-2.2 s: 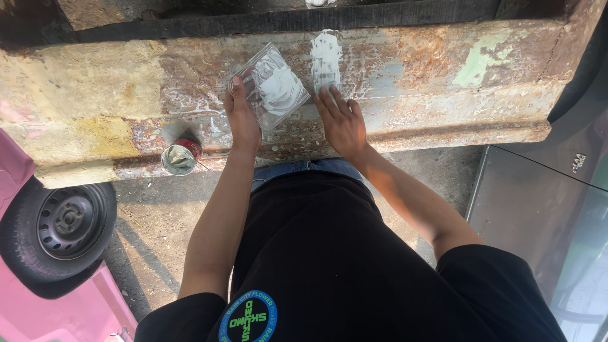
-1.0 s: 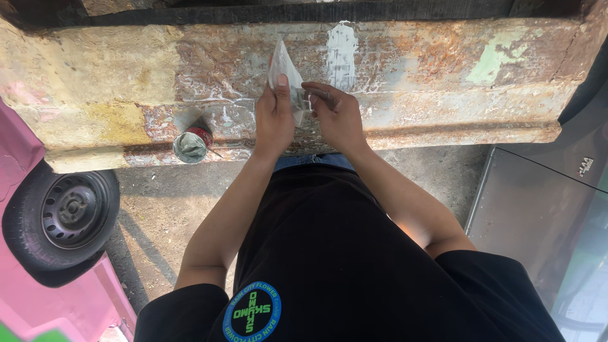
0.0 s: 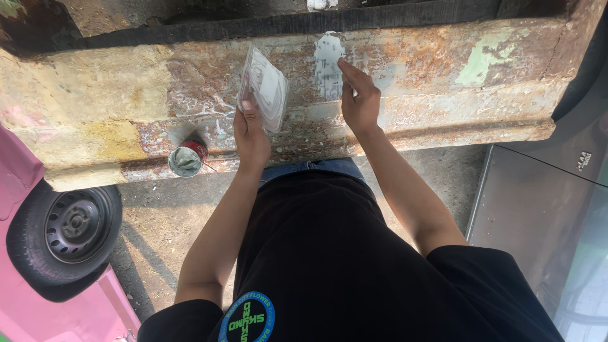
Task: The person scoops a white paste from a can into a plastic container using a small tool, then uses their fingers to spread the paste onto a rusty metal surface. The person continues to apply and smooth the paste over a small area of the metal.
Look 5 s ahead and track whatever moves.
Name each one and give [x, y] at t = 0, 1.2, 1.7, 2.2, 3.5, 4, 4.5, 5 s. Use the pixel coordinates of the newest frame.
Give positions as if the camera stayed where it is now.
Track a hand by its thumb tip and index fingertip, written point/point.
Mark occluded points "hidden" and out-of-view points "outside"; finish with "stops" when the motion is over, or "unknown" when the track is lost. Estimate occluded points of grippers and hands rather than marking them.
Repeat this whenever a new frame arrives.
clear plastic container with white paste: [265, 89] [268, 87] [265, 87] [259, 85] [271, 83] [271, 82] stops
small flat plastic spreader: hidden [332, 88] [326, 36] [331, 91] hidden [331, 26] [336, 61] [340, 90]
right hand: [340, 61]/[330, 33] [326, 95]/[310, 72] [324, 40]/[307, 16] [327, 92]/[311, 75] [336, 79]/[318, 63] [334, 22]/[310, 2] [342, 76]/[325, 63] [339, 96]/[323, 80]

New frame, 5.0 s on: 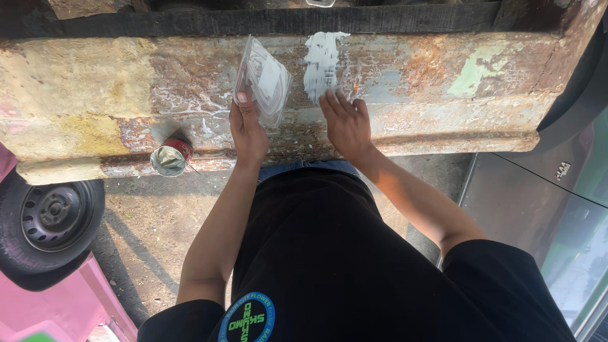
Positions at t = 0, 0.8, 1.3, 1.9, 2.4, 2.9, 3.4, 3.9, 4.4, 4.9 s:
clear plastic container with white paste: [263, 82] [251, 90] [260, 100] [297, 104] [304, 115] [301, 108] [287, 104] [288, 99] [305, 83] [297, 78]
small flat plastic spreader: [332, 94] [315, 108] [338, 34] [341, 70] [343, 112] [335, 82] [336, 83] [324, 106] [319, 85] [314, 80]
left hand: [237, 83]/[247, 60] [223, 88]/[237, 64] [220, 86]/[242, 71] [258, 74]/[274, 69] [273, 87]/[291, 83] [268, 75]/[285, 73] [257, 78]/[266, 68] [258, 79]/[265, 63] [293, 103]/[284, 69] [283, 97]/[273, 63]
right hand: [330, 101]/[314, 83] [313, 116]/[295, 98] [341, 34]/[319, 11] [353, 82]/[346, 66] [349, 135]/[343, 132] [343, 109]/[334, 104] [351, 95]/[338, 82] [333, 106]/[318, 92] [325, 93]/[323, 72] [325, 78]/[320, 62]

